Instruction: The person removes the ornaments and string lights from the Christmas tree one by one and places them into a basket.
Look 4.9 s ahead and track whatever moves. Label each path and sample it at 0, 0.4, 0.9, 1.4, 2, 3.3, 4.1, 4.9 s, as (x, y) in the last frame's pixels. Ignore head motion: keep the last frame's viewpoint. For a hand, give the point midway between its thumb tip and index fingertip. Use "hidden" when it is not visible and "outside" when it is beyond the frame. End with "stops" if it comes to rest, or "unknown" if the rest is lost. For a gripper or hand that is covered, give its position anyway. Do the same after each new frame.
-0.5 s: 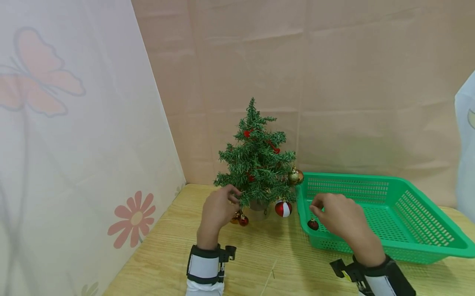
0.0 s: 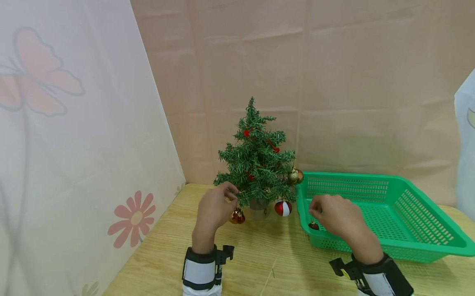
small dark red ball ornament: (240, 218) (242, 217) (242, 215) (243, 222) (263, 229) (276, 235) (281, 239) (293, 233)
left hand: (241, 200) (242, 200) (243, 198) (246, 196) (265, 201) (284, 207) (288, 206) (280, 203)
right hand: (315, 217) (315, 218) (315, 217) (313, 214) (302, 209) (291, 214) (286, 219) (299, 211)

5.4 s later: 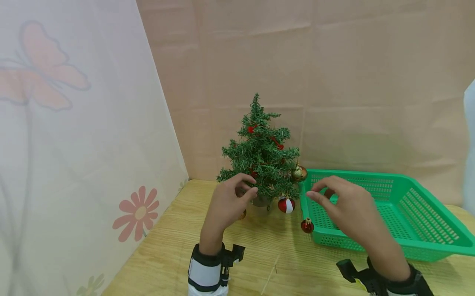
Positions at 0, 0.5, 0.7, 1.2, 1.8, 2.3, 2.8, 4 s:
small dark red ball ornament: (307, 226) (314, 220) (314, 217) (316, 220) (318, 226) hidden hidden hidden
left hand: (261, 189) (252, 187) (248, 186) (236, 184) (235, 189) (236, 198) (240, 197) (236, 191)
right hand: (315, 197) (322, 193) (322, 193) (321, 199) (316, 212) (316, 217) (312, 220) (312, 218)

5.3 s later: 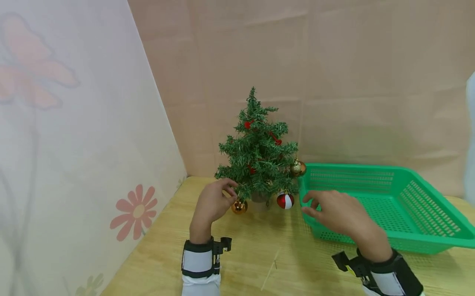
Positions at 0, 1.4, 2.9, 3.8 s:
shiny gold ball ornament: (239, 206) (237, 206) (243, 214) (243, 213)
right hand: (307, 212) (302, 213) (296, 213) (296, 212)

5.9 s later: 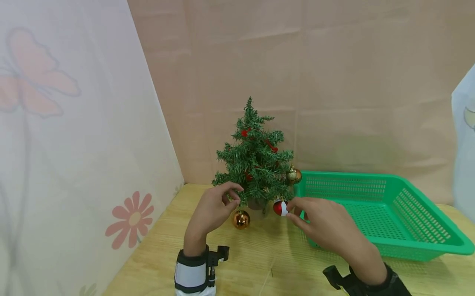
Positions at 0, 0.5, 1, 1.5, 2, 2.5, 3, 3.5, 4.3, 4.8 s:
shiny gold ball ornament: (240, 220) (239, 220) (242, 220) (252, 218) (270, 225) (277, 225) (322, 209) (315, 221) (316, 224) (316, 225)
left hand: (244, 199) (243, 199) (247, 198) (256, 194) (274, 198) (278, 201) (251, 189) (246, 190) (247, 196) (255, 198)

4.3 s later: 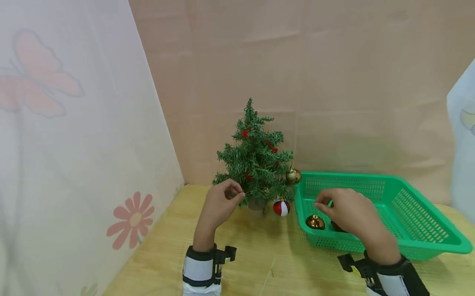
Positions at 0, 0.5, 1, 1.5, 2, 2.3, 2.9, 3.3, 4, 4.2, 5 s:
shiny gold ball ornament: (315, 224) (316, 224) (318, 224) (323, 226) (314, 220) (312, 206) (312, 206) (312, 206) hidden hidden hidden
red and white ball ornament: (281, 207) (281, 207) (281, 207) (284, 207) (282, 207) (282, 206) (284, 208) (287, 207) (284, 196) (278, 192) (280, 193)
left hand: (248, 196) (255, 198) (281, 215) (287, 210) (281, 223) (284, 225) (289, 217) (291, 210) (288, 199) (283, 194) (284, 196)
right hand: (321, 210) (317, 212) (317, 212) (317, 216) (319, 218) (314, 217) (310, 214) (309, 213) stops

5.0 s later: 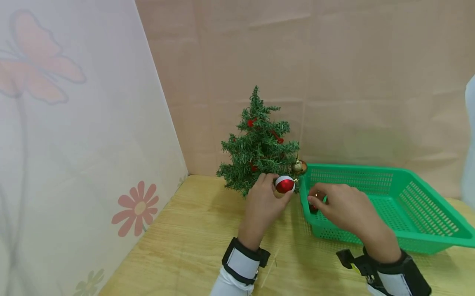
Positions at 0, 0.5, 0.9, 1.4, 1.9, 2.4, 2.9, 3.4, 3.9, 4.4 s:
red and white ball ornament: (285, 185) (293, 196) (291, 180) (282, 178) (287, 196) (289, 195) (288, 191) (293, 193) (293, 194) (289, 195)
left hand: (290, 188) (298, 196) (297, 182) (286, 179) (288, 193) (290, 193) (289, 190) (295, 190) (297, 193) (294, 196)
right hand: (313, 203) (313, 203) (314, 201) (306, 202) (301, 188) (298, 180) (295, 178) (299, 173) (304, 173) (312, 184)

